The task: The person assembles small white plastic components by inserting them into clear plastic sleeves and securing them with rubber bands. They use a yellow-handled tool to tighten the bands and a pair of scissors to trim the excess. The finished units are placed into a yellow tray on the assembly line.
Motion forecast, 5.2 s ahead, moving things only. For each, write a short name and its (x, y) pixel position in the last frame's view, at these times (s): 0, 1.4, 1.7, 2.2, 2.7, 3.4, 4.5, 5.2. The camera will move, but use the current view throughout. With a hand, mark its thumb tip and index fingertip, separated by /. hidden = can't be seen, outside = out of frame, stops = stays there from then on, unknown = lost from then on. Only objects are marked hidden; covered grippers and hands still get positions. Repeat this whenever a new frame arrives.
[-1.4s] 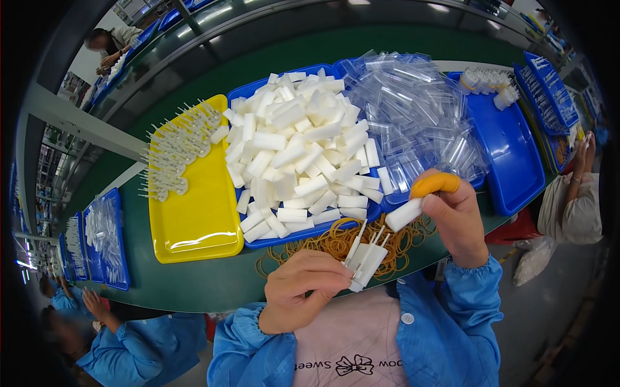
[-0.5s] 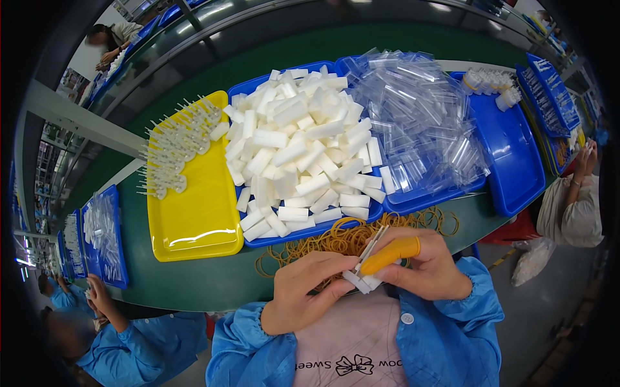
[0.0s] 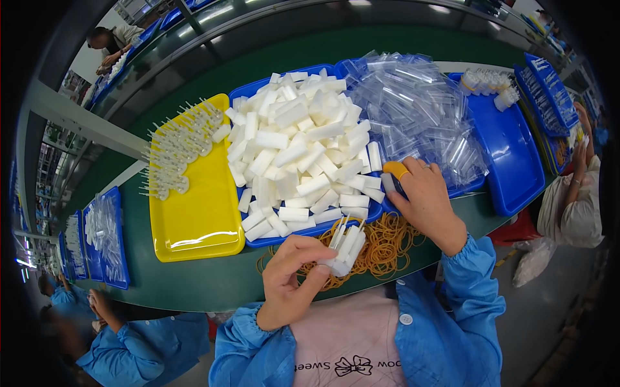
white pronged plastic holder: (343, 251) (367, 274) (368, 276) (364, 273) (349, 251) (360, 261) (360, 276) (320, 250)
white foam piece: (388, 183) (387, 255) (377, 275) (372, 277) (359, 251) (372, 265) hidden hidden
white foam piece: (374, 156) (374, 156) (374, 156) (374, 156) (384, 165) (400, 213) (376, 276) hidden
left hand: (327, 269)/(332, 254) (356, 302)/(360, 291) (356, 296)/(352, 272) (345, 288)/(345, 273) (332, 272)/(335, 264) (336, 288)/(358, 283) (359, 308)/(345, 239) (300, 258)/(304, 219)
right hand: (395, 193)/(396, 177) (401, 240)/(390, 226) (386, 263)/(377, 250) (383, 267)/(377, 251) (383, 177)/(394, 171) (406, 198)/(400, 201) (373, 281)/(379, 255) (415, 169)/(431, 134)

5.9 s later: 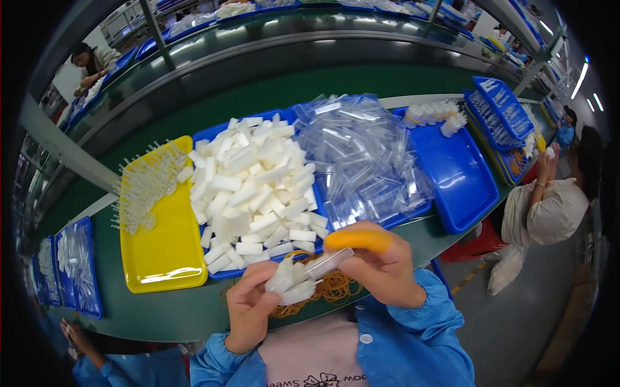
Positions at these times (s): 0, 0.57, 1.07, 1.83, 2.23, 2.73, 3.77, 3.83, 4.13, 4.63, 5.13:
white pronged plastic holder: (292, 282) (298, 280) (301, 280) (298, 268) (296, 273) (304, 283) (295, 271) (297, 270) (304, 274) (311, 276) (314, 278)
clear plastic sleeve: (328, 263) (333, 254) (328, 273) (331, 255) (332, 265) (308, 287) (303, 281) (304, 279) (311, 282) hidden hidden
clear plastic sleeve: hidden hidden hidden hidden hidden hidden hidden hidden (359, 240) (348, 255) (342, 260)
left hand: (278, 297)/(276, 270) (289, 294)/(287, 266) (294, 295)/(291, 267) (284, 288)/(283, 256) (291, 299)/(277, 266) (297, 306)/(285, 273) (285, 293)/(272, 252) (288, 293)/(274, 250) (298, 297)/(291, 258) (308, 303)/(301, 268) (310, 305)/(309, 276)
right hand: (340, 261)/(333, 236) (343, 262)/(346, 231) (335, 284)/(345, 251) (343, 265)/(343, 243) (346, 266)/(348, 254) (324, 287)/(327, 274) (382, 203)/(385, 192) (385, 197)/(387, 185) (379, 225)/(373, 218) (366, 225)/(359, 233) (360, 226)/(352, 237)

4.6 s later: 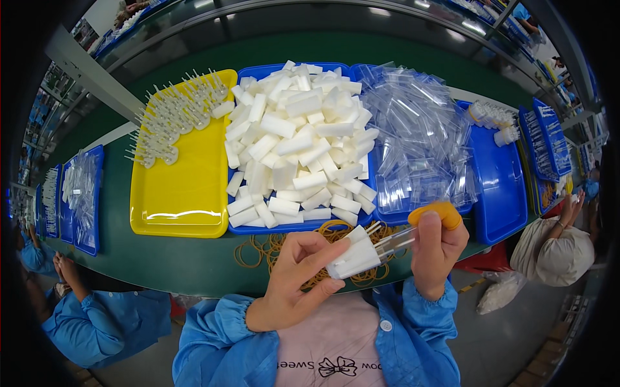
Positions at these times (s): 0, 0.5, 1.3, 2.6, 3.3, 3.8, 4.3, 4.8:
white pronged plastic holder: (353, 254) (354, 257) (356, 261) (350, 255) (336, 237) (333, 238) (325, 236) (342, 241)
clear plastic sleeve: (397, 240) (392, 244) (391, 255) (363, 269) (344, 248) (338, 249) (328, 248) hidden
clear plastic sleeve: hidden hidden hidden hidden hidden hidden (407, 173) (385, 220)
left hand: (340, 283)/(346, 244) (341, 285)/(350, 254) (343, 287)/(361, 256) (335, 288)/(329, 247) (318, 263)/(311, 229) (313, 263)/(305, 229) (308, 260)/(299, 226) (329, 272)/(315, 240)
right hand: (425, 213)/(414, 218) (422, 212)/(409, 221) (409, 228)/(410, 229) (377, 276)/(388, 263) (399, 182)/(413, 164) (412, 178)/(413, 159) (411, 187)/(417, 174) (408, 215)/(408, 205)

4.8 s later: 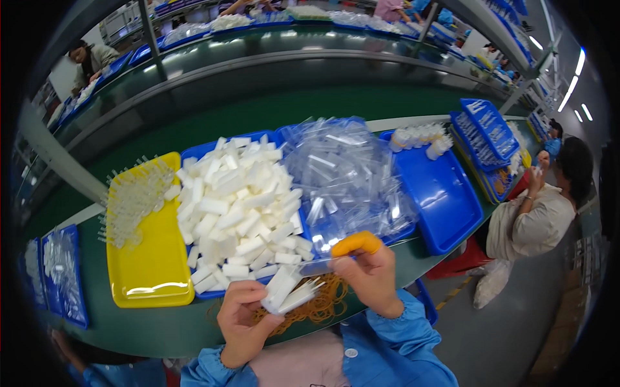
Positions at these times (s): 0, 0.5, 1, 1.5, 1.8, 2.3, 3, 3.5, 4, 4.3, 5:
white pronged plastic holder: (288, 290) (293, 293) (300, 297) (303, 298) (304, 302) (295, 289) (298, 297) (274, 284) (276, 287) (283, 289) (291, 289)
clear plastic sleeve: (318, 266) (331, 267) (335, 271) (328, 278) (323, 289) (333, 277) (306, 306) (283, 292) (284, 294) hidden hidden
clear plastic sleeve: hidden hidden hidden hidden hidden hidden hidden hidden hidden (335, 250) (323, 264)
left hand: (284, 317)/(264, 293) (290, 320)/(273, 290) (293, 322)/(285, 295) (297, 324)/(297, 293) (295, 322)/(291, 295) (282, 313)/(271, 284) (285, 321)/(274, 292) (266, 311)/(256, 280) (266, 309)/(252, 273) (280, 311)/(264, 277) (293, 316)/(277, 282)
right hand: (337, 258)/(336, 249) (350, 252)/(348, 246) (347, 258)/(348, 253) (336, 266)/(338, 259) (334, 274)/(335, 267) (343, 278)/(344, 261) (318, 304)/(322, 291) (317, 231)/(318, 223) (331, 217)/(331, 206) (345, 250)/(346, 225) (334, 264)/(332, 239)

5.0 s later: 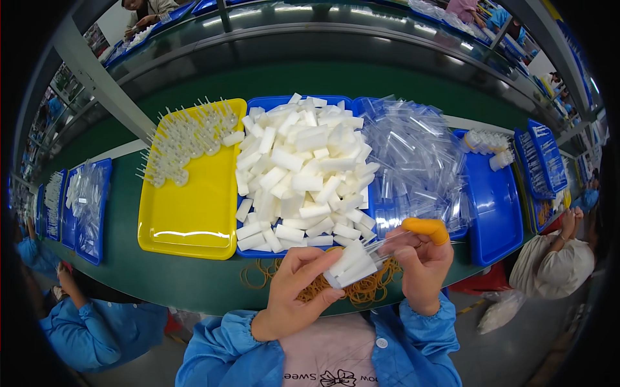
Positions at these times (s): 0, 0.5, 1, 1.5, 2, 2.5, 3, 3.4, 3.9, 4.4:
white pronged plastic holder: (350, 265) (349, 262) (348, 262) (351, 267) (339, 257) (343, 266) (349, 269) (350, 270) (359, 274) (351, 289)
clear plastic sleeve: (389, 246) (386, 254) (388, 260) (358, 277) (344, 264) hidden hidden hidden hidden hidden
clear plastic sleeve: hidden hidden hidden hidden hidden (396, 243) (382, 254) (369, 263) (369, 275) (355, 282)
left hand: (342, 295)/(337, 255) (342, 286)/(334, 249) (331, 284)/(329, 253) (332, 288)/(330, 257) (318, 277)/(315, 248) (327, 291)/(319, 267) (334, 296)/(327, 276) (338, 295)/(341, 265) (344, 300)/(341, 247) (343, 289)/(368, 274)
right hand: (400, 248)/(406, 222) (395, 256)/(402, 231) (395, 263)/(401, 248) (380, 274)/(383, 260) (406, 195)/(412, 179) (416, 233)/(411, 222) (396, 238)/(394, 228) (393, 244)/(395, 233) (391, 257)/(393, 244) (352, 318)/(357, 251)

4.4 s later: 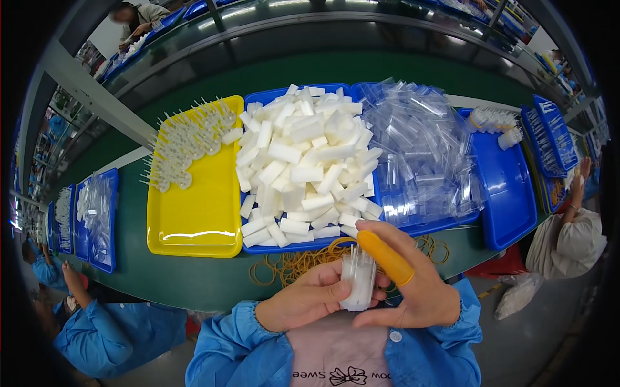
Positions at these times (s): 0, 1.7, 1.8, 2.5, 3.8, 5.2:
white pronged plastic holder: (357, 281) (341, 298) (346, 299) (331, 315) (274, 262) (333, 282)
tan rubber band: hidden hidden hidden (351, 319) (275, 269) (333, 292)
left hand: (348, 282)/(376, 264) (361, 329)/(366, 256) (361, 330)/(369, 267) (344, 330)/(351, 309) (282, 276)/(288, 224) (322, 286)/(348, 252)
right hand: (359, 312)/(360, 242) (402, 270)/(403, 254) (395, 275)/(396, 257) (347, 376)/(327, 366) (430, 263)/(435, 249) (481, 256)/(474, 249)

